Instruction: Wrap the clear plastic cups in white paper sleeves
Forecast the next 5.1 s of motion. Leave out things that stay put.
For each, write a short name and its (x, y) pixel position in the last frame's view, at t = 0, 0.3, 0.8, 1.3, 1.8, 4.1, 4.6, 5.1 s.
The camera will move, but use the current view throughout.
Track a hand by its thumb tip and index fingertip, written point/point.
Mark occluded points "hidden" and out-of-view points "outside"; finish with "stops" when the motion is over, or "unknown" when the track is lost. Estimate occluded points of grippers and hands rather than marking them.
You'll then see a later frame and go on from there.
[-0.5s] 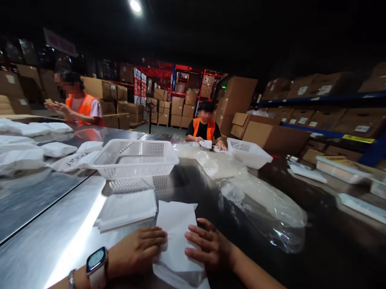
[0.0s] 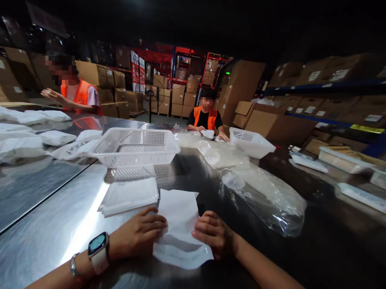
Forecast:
white paper sleeve: (180, 226) (179, 216) (182, 210) (182, 210) (182, 209) hidden hidden hidden
white paper sleeve: hidden hidden hidden hidden hidden (144, 195) (150, 196) (162, 198)
clear plastic cup: hidden hidden hidden hidden hidden hidden (241, 178) (211, 195)
left hand: (158, 234)/(169, 238) (157, 230)/(167, 229) (164, 201)/(160, 214) (164, 201)/(160, 213) (161, 204)/(156, 218) (141, 185)/(138, 189) (147, 192)/(149, 198) (154, 198)/(162, 197)
right hand: (202, 248)/(191, 236) (205, 238)/(193, 233) (204, 208)/(201, 225) (203, 208)/(206, 225) (202, 208)/(206, 223) (232, 179)/(235, 173) (242, 176)/(242, 176) (215, 194)/(217, 188)

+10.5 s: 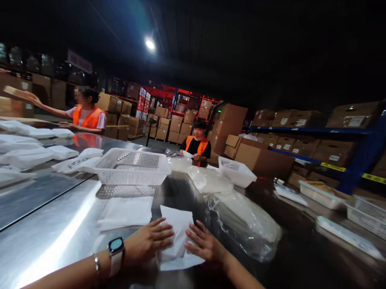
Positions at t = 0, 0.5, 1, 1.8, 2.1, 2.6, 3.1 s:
white paper sleeve: (178, 238) (172, 235) (174, 218) (171, 218) (171, 218) (170, 221) (172, 223)
left hand: (160, 246)/(176, 245) (168, 201)/(163, 215) unknown
right hand: (191, 250)/(185, 246) (203, 209)/(195, 211) (192, 223)/(184, 225) (185, 214)/(186, 224) (183, 212)/(189, 224) (182, 215)/(187, 225) (185, 215)/(188, 227)

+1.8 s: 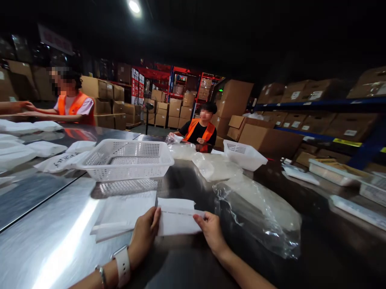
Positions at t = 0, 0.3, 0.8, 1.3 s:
left hand: (162, 207)/(160, 221) (159, 208)/(157, 220) (158, 210)/(159, 222) (157, 216)/(157, 224)

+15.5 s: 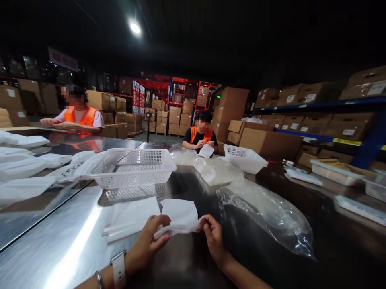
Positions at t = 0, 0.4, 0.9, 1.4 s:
left hand: (170, 230)/(169, 228) (163, 211)/(162, 227) (164, 213)/(161, 231) (155, 221)/(157, 226)

